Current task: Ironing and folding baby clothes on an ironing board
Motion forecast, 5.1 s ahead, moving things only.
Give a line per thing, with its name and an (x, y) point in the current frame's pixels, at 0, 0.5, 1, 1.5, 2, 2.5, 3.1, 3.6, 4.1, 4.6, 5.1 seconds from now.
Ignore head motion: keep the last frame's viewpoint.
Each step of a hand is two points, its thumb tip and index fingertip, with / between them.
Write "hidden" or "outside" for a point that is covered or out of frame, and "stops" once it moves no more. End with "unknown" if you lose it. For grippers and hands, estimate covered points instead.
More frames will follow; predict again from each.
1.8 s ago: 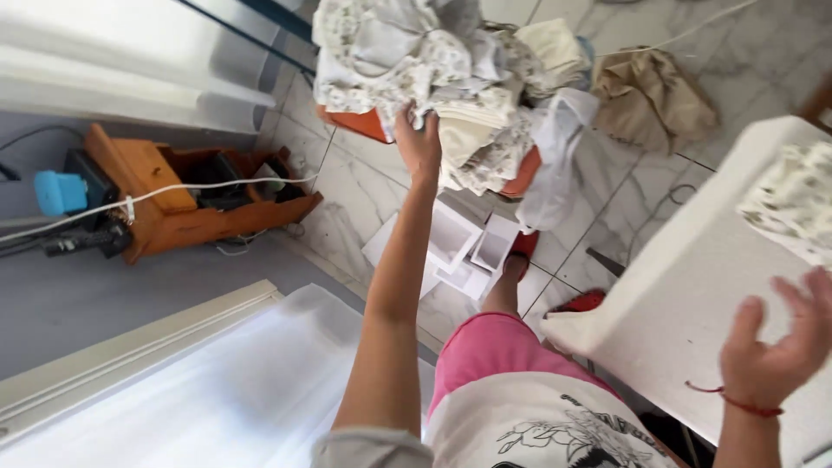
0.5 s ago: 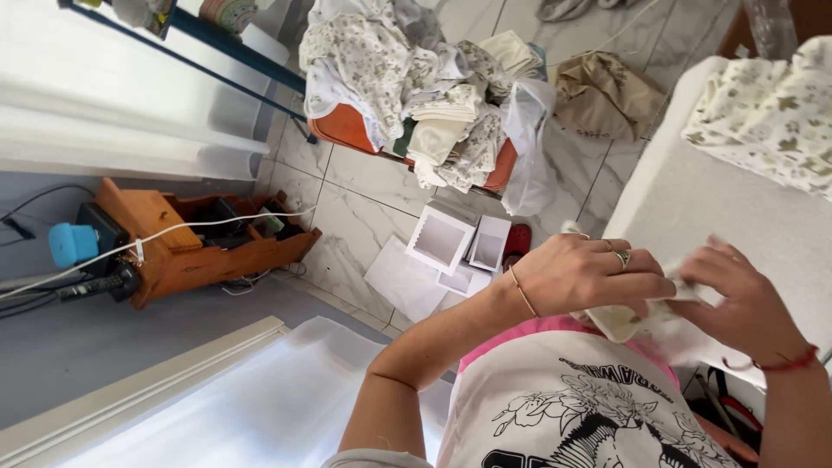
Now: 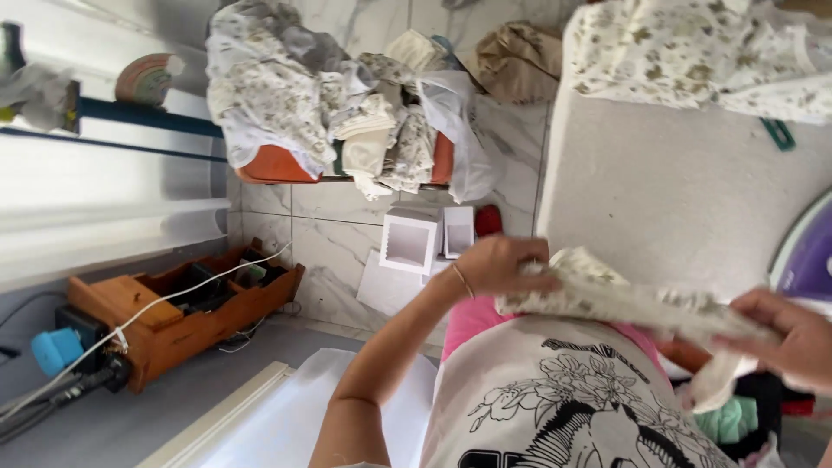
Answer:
cream printed baby wrap shirt: (624, 302) (681, 198) (674, 205) (677, 201) (677, 194) (676, 200) (671, 197) (671, 199) (671, 206) (652, 202) (667, 205)
purple and white iron: (809, 257) (809, 257) (809, 257) (809, 257) (809, 257) (825, 262) (634, 215) (636, 231) (661, 226) (737, 285) (778, 277)
left hand: (558, 284)/(541, 271) (604, 158)/(607, 154) (590, 238)/(588, 232) (608, 191)/(593, 188) (619, 125)/(619, 126) (627, 155)/(634, 128) (605, 123)/(589, 130) (600, 118)/(585, 125) (600, 119)/(586, 122) (598, 121)/(583, 123) (598, 279)/(617, 281)
right hand: (718, 344)/(715, 331) (778, 200)/(784, 194) (673, 283)/(667, 261) (659, 270)/(662, 264) (755, 209)/(749, 186) outside (631, 227)/(648, 199) (627, 246)/(639, 217) (654, 240)/(651, 209) (747, 294)/(734, 304) unknown

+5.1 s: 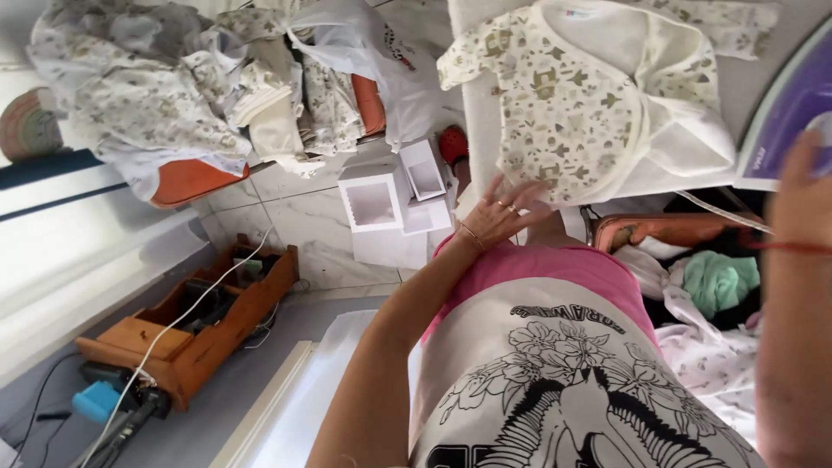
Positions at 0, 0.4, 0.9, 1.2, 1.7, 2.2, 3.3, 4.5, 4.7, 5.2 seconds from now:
cream printed baby wrap shirt: (591, 97) (594, 100) (581, 99) (582, 99) (585, 97) (588, 90) (576, 85) (562, 83) stops
purple and white iron: (753, 131) (798, 110) stops
left hand: (534, 208)/(553, 205) (558, 210)/(549, 205) (542, 207)/(535, 198) (539, 205)/(533, 197) (537, 206)/(529, 195) (539, 204)/(530, 192) (482, 89)/(480, 80) (539, 172)/(535, 162) (508, 172)/(499, 179) (491, 87)/(495, 83)

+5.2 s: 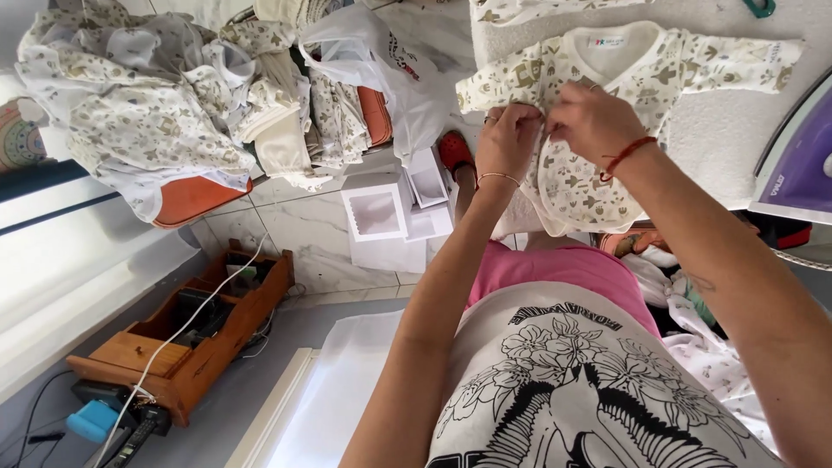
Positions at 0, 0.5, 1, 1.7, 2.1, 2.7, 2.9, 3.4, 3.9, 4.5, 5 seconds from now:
cream printed baby wrap shirt: (605, 124) (611, 124) (605, 119) (608, 122) (608, 133) (669, 147) (625, 149) (642, 142) (634, 136) (630, 114) (622, 119)
left hand: (531, 122)/(536, 118) (534, 126)/(533, 110) (528, 124)/(528, 109) (518, 76)/(522, 61) (530, 96)/(503, 91) (435, 205)/(431, 218) (450, 209)/(448, 212) (610, 220)/(630, 208) (560, 222)/(573, 209) (594, 204)/(606, 161) (556, 95)/(531, 65)
right hand: (553, 133)/(556, 131) (549, 113)/(552, 111) (544, 116)/(549, 103) (536, 108)/(542, 101) (695, 95)/(722, 78) outside (827, 217)/(791, 214) (756, 225)/(752, 215) (624, 234)/(616, 219) (595, 204)/(599, 169) (669, 92)/(707, 68)

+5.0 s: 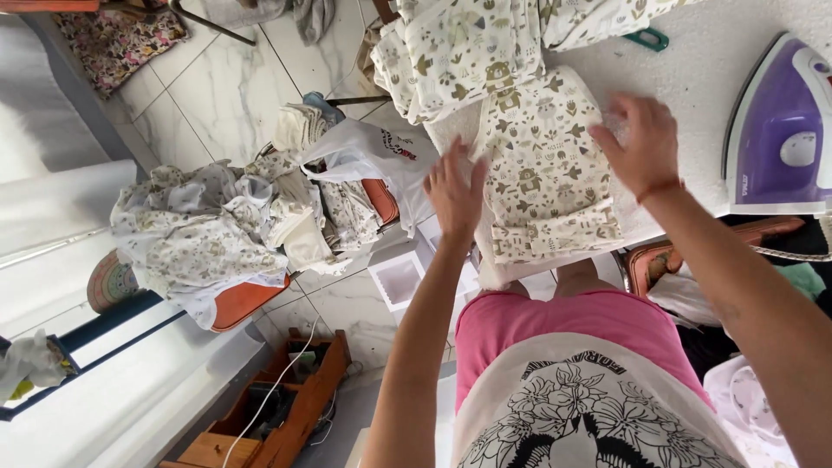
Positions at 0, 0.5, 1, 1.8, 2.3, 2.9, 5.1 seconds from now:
cream printed baby wrap shirt: (546, 162) (551, 205) (555, 225) outside outside stops
cream printed baby wrap shirt: (195, 254) (195, 254) (195, 254) (195, 254) (195, 254) (210, 262) (581, 271)
left hand: (484, 158)/(461, 138) (487, 172)/(505, 174) (516, 220)/(498, 215) outside (354, 236)/(355, 227) (166, 281)/(163, 292) (465, 350)/(453, 321)
right hand: (585, 129)/(609, 102) (611, 152)/(571, 152) (594, 216)/(599, 203) outside (427, 219)/(404, 222) (347, 288)/(340, 294) (738, 244)/(721, 261)

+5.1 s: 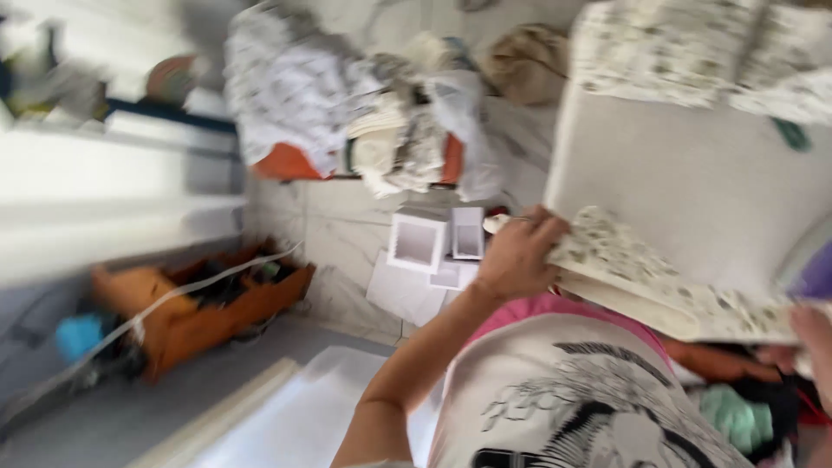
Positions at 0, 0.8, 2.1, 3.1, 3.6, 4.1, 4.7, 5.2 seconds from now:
cream printed baby wrap shirt: (643, 279) (693, 214) (688, 215) (672, 227) (688, 228) (691, 221) (684, 186) (679, 186)
left hand: (559, 259)/(567, 229) (633, 252)/(613, 227) (549, 188)/(547, 201) (626, 270)/(606, 297) (656, 221)/(672, 198) (663, 182)/(672, 164) (609, 133)/(627, 122) (722, 233)/(735, 182)
right hand: (807, 308)/(775, 322) (711, 251)/(722, 259) (761, 233)/(783, 245) (750, 273)/(762, 265) (752, 264)/(756, 249) (737, 272)/(722, 271) (797, 143)/(806, 136) outside

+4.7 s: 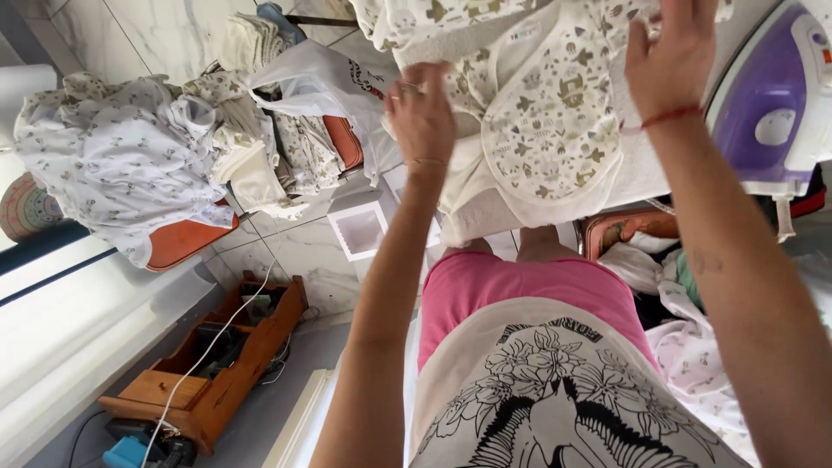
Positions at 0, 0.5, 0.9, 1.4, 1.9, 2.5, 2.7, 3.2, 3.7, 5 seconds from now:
purple and white iron: (772, 107) (772, 107) (672, 159) (558, 127) (519, 147) (692, 136) (682, 135) stops
cream printed baby wrap shirt: (549, 114) (544, 115) (544, 115) (544, 115) (544, 115) (544, 115) (551, 115) (542, 105) (520, 134) (573, 86)
left hand: (441, 95)/(451, 75) (612, 144)/(602, 83) (511, 191)/(528, 170) (458, 165)/(435, 135) (457, 164)/(434, 134) (477, 141)/(478, 142) (493, 147)/(484, 140) (502, 134)/(487, 129) (498, 146)/(493, 156) (436, 128)/(423, 101)
right hand: (646, 15)/(650, 6) (757, 155)/(794, 143) (659, 179)/(710, 115) (560, 142)/(587, 85) (529, 162)/(562, 104) (714, 149)/(752, 86) (632, 118)/(661, 102) (499, 121)/(504, 124) (516, 139)/(522, 159) (808, 2)/outside

